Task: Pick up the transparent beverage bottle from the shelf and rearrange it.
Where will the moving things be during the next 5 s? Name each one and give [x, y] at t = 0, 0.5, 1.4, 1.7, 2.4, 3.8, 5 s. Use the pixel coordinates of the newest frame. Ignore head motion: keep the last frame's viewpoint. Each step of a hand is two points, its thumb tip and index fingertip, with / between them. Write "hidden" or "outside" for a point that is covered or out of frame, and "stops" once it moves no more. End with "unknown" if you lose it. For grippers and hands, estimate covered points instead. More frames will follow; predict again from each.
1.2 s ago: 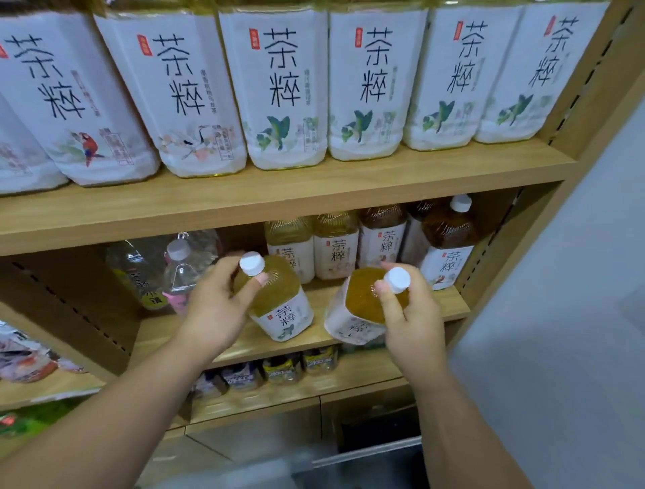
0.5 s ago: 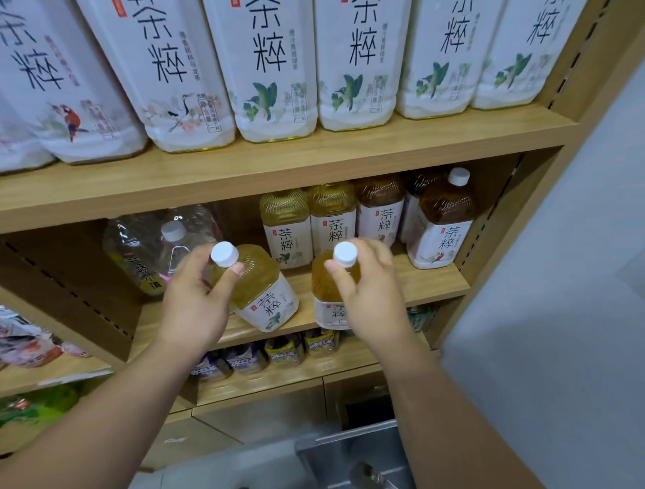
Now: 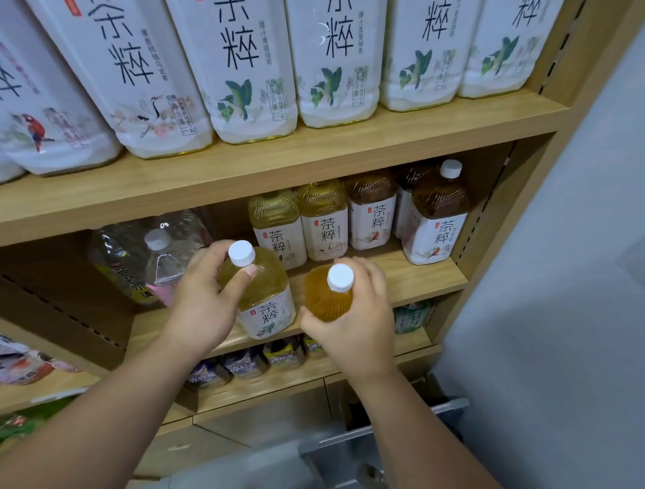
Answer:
yellow-green tea bottle with green bird label: [258, 291] [268, 280] [269, 274] [269, 275] [276, 256] [271, 261] [271, 261]
amber tea bottle with white label: [330, 293] [358, 264] [331, 244] [329, 239] [319, 249] stops
dark brown tea bottle with red parrot label: [30, 86] [30, 86] [30, 86] [30, 86] [30, 86] [30, 86] [319, 231]
left hand: [250, 265]/[247, 246] [256, 242]/[251, 231] [264, 276]/[227, 258] [257, 279]/[233, 261] [272, 263]/[253, 260] outside [319, 115]/[277, 124]
right hand: [301, 310]/[337, 261] [332, 268]/[366, 221] [328, 266]/[353, 236] [333, 261]/[360, 234] [299, 282]/[307, 254] [102, 90]/outside [321, 263]/[349, 187]

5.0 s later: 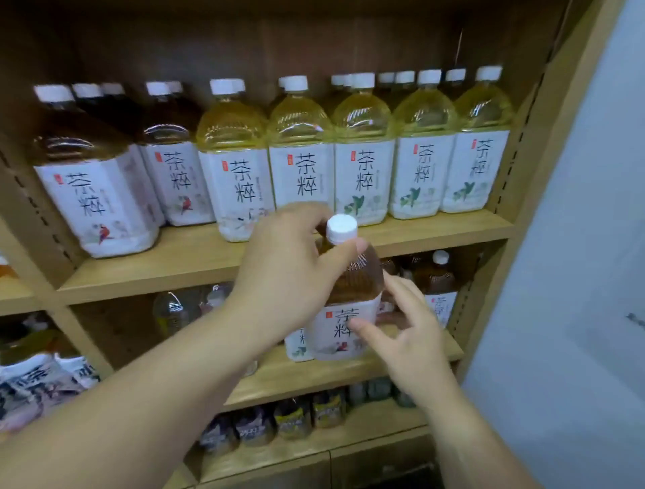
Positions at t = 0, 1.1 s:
dark brown tea bottle with red parrot label: [345, 297] [392, 311]
left hand: [361, 236]/[338, 238] [406, 273]/[393, 270]
right hand: [351, 318]/[369, 269] [391, 333]/[413, 315]

